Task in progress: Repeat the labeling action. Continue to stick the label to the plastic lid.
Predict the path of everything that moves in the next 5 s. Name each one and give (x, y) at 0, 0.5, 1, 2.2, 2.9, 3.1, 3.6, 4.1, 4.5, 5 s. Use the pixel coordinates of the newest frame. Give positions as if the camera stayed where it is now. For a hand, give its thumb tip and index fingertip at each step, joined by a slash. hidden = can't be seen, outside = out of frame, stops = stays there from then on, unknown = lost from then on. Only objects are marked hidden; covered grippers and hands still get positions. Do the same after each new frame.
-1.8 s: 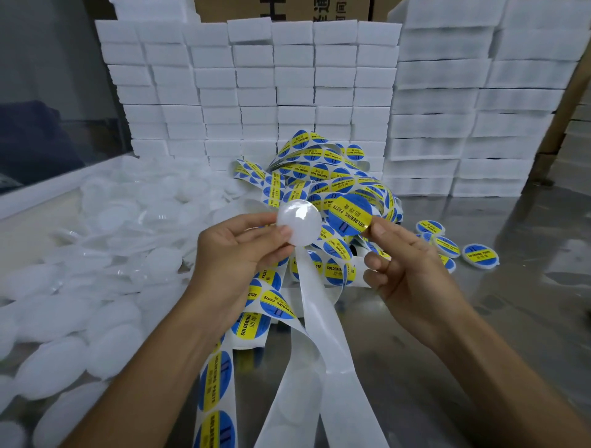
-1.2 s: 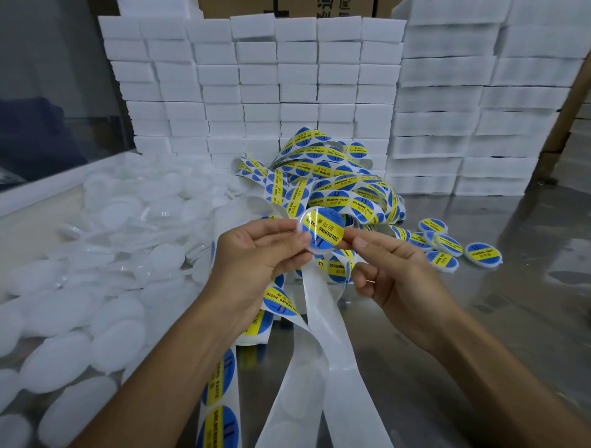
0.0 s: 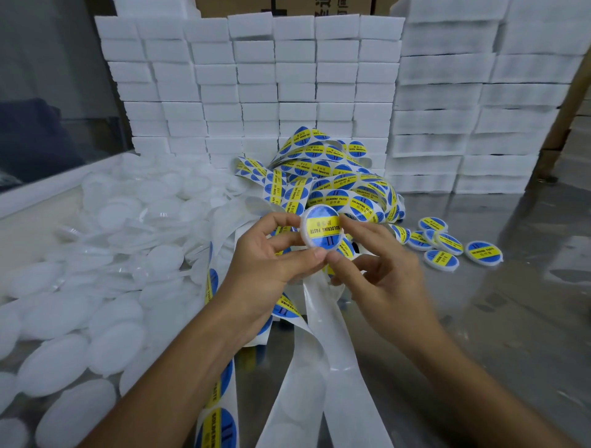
white plastic lid: (321, 228) (339, 242) (353, 257) (346, 261) (334, 252) (340, 258) (441, 249) (449, 256) (457, 258) (457, 258)
round blue and yellow label: (322, 227) (340, 241) (354, 257) (347, 261) (335, 252) (341, 257) (441, 249) (449, 256) (457, 257) (457, 257)
label backing strip: (320, 300) (320, 300) (320, 300) (320, 300) (320, 300) (320, 300) (322, 289) (308, 284) (311, 273) (323, 282)
round blue and yellow label: hidden hidden hidden hidden hidden hidden hidden hidden (317, 225) (330, 233)
left hand: (326, 253)/(309, 226) (321, 253)/(328, 224) (338, 270)/(343, 236) (328, 256)/(344, 235) (315, 248)/(318, 236) (322, 245)/(325, 245) (328, 269)/(296, 266) (308, 276)/(303, 257) (319, 274)/(325, 245) (327, 286)/(338, 251)
right hand: (331, 252)/(337, 215) (344, 247)/(352, 226) (359, 238)/(351, 235) (351, 242)/(360, 253) (320, 274)/(335, 224) (323, 280)/(330, 238) (422, 252)/(435, 253) (442, 258)/(444, 250) (331, 258)/(338, 231) (339, 250)/(339, 250)

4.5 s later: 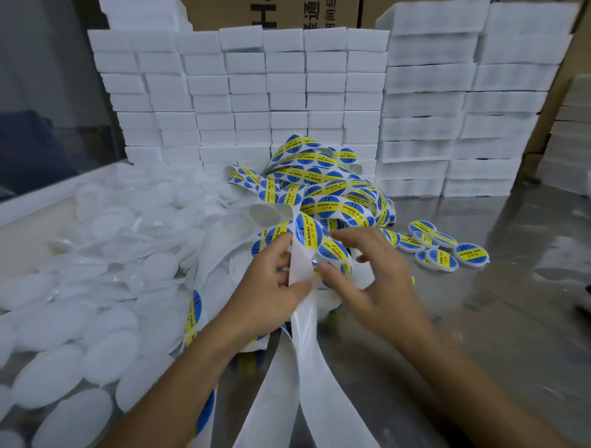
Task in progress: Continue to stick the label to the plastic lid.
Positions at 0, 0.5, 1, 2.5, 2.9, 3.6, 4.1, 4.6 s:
label backing strip: (302, 277) (312, 286) (304, 284) (289, 310) stops
white plastic lid: hidden hidden hidden (188, 223) (268, 210) (301, 234) stops
round blue and yellow label: (308, 231) (321, 239) (380, 232) (355, 230) (354, 225) (310, 229) (308, 231) (308, 234)
left hand: (312, 278)/(316, 250) (319, 290)/(330, 256) (311, 275)/(310, 240) (220, 195)/(217, 188) (257, 220)/(254, 206) (290, 237)/(286, 226) (292, 238)/(286, 226) (295, 243)/(292, 230)
right hand: (322, 263)/(328, 237) (330, 255)/(330, 255) (393, 233)/(398, 244) (364, 237)/(368, 231) (362, 235)/(364, 236) (349, 244)/(325, 235) (345, 247)/(322, 237) (347, 248)/(322, 240)

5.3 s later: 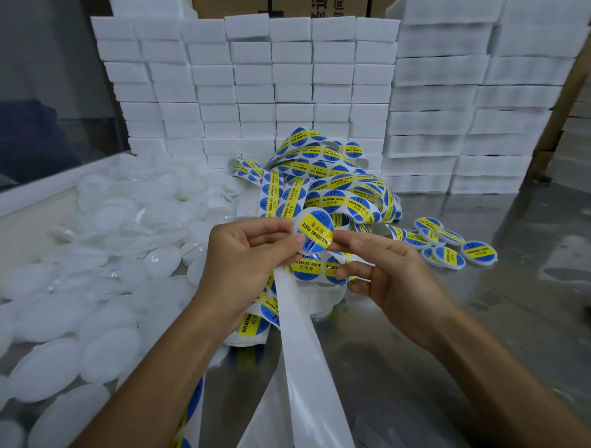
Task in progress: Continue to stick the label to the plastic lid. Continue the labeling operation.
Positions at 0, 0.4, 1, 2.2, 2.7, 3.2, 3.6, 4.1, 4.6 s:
label backing strip: (293, 305) (293, 305) (293, 305) (293, 305) (293, 305) (293, 305) (287, 303) (294, 291) (324, 290)
white plastic lid: (312, 231) (320, 239) (336, 246) (348, 248) (342, 256) (341, 251) (434, 231) stops
round blue and yellow label: (315, 231) (322, 239) (337, 245) (351, 246) (343, 255) (342, 251) (435, 231) stops
left hand: (303, 238)/(297, 224) (319, 257)/(316, 250) (332, 269)/(329, 220) (337, 278)/(340, 222) (314, 246)/(330, 230) (318, 236)/(324, 243) (298, 255)/(278, 251) (299, 248)/(281, 220) (280, 222)/(254, 208)
right hand: (352, 246)/(329, 237) (333, 255)/(327, 241) (340, 240)/(340, 239) (337, 244)/(333, 229) (350, 235)/(356, 260) (313, 266)/(326, 229) (418, 230)/(427, 228) (365, 205)/(360, 231) (318, 235)/(324, 242)

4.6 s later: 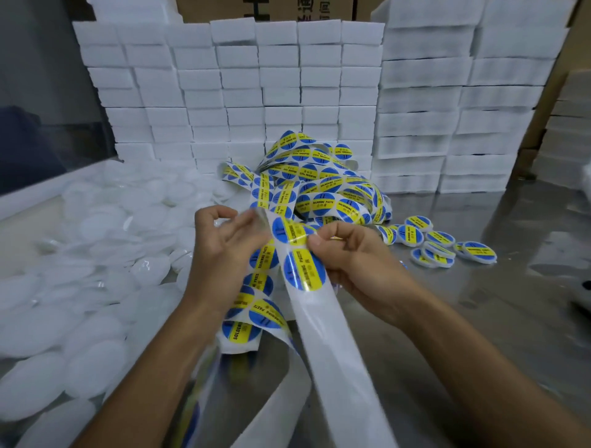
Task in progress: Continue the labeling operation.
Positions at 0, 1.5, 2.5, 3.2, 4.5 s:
label backing strip: (311, 296) (304, 284) (294, 320) stops
white plastic lid: hidden hidden hidden (190, 258) (226, 236)
round blue and yellow label: hidden (311, 236) (328, 214) (341, 213) (327, 223)
left hand: (268, 228)/(241, 214) (294, 258)/(304, 253) (190, 268)/(174, 257) (182, 262)/(187, 262) (215, 230)/(230, 217)
right hand: (306, 240)/(312, 247) (322, 237)/(318, 242) (341, 223)/(345, 209) (344, 222)/(347, 219) (338, 227)/(340, 224)

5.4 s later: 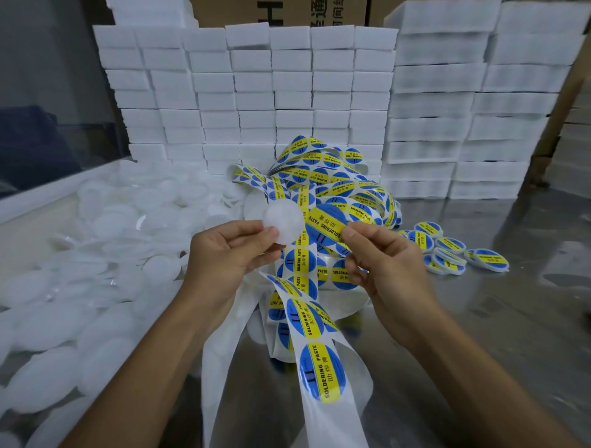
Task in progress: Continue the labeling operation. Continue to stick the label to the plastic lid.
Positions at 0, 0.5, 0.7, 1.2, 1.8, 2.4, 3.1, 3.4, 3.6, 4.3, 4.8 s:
label backing strip: (306, 319) (306, 319) (306, 319) (306, 319) (306, 319) (306, 319) (306, 319) (306, 319) (306, 319) (306, 319) (324, 307)
white plastic lid: (284, 222) (299, 232) (299, 233) (301, 235) (319, 239) (327, 251) (332, 256) (312, 255) (316, 257) (404, 232) (450, 259)
round blue and yellow label: (327, 224) (303, 232) (302, 233) (303, 236) (322, 239) (329, 251) (334, 255) (313, 254) (317, 257) (405, 231) (450, 258)
left hand: (273, 234)/(268, 225) (285, 239)/(283, 228) (285, 239)/(284, 229) (291, 243)/(288, 232) (320, 269)/(315, 263) (325, 271)/(320, 269) (323, 267)/(318, 272) (303, 234)/(312, 249) (306, 240)/(315, 251) (297, 239)/(281, 258) (310, 266)/(309, 247)
right hand: (340, 232)/(339, 234) (326, 246)/(322, 238) (325, 247)/(319, 238) (326, 248)/(320, 240) (319, 252)/(324, 221) (325, 244)/(328, 236) (348, 230)/(342, 241) (304, 272)/(314, 227) (324, 249)/(322, 233) (389, 232)/(401, 229) (434, 255)/(438, 259)

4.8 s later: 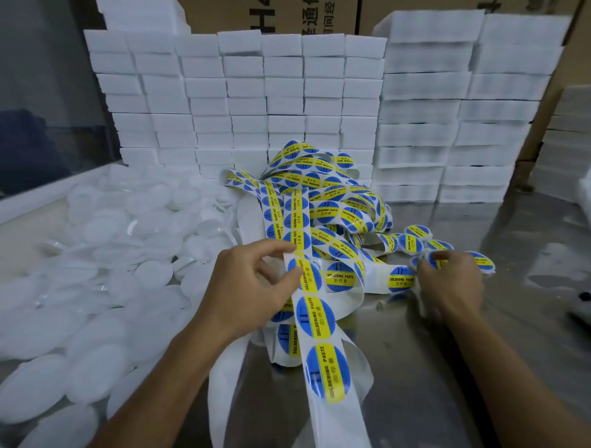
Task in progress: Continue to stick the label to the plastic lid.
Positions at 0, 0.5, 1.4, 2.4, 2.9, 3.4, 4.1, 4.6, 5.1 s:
label backing strip: (313, 309) (290, 300) (312, 290) (293, 311) stops
white plastic lid: hidden hidden hidden hidden (202, 268) (208, 221) (279, 223) (290, 229) (294, 233)
round blue and yellow label: hidden (291, 297) (314, 243) (351, 217) (339, 222) (345, 225) (333, 229) (324, 223) (300, 234)
left hand: (301, 270)/(300, 251) (270, 242)/(246, 187) (303, 272)/(287, 251) (242, 232)/(234, 243) (205, 267)/(204, 259) (210, 222)/(217, 215) (265, 232)/(262, 215) (277, 242)/(275, 227) (281, 243)/(279, 230)
right hand: (422, 258)/(426, 261) (296, 292)/(307, 279) (319, 250)/(313, 239) (365, 222)/(365, 223) (350, 232)/(351, 223) (354, 230)/(357, 228) (345, 235)/(348, 222) (342, 234)/(335, 236) (325, 244)/(313, 238)

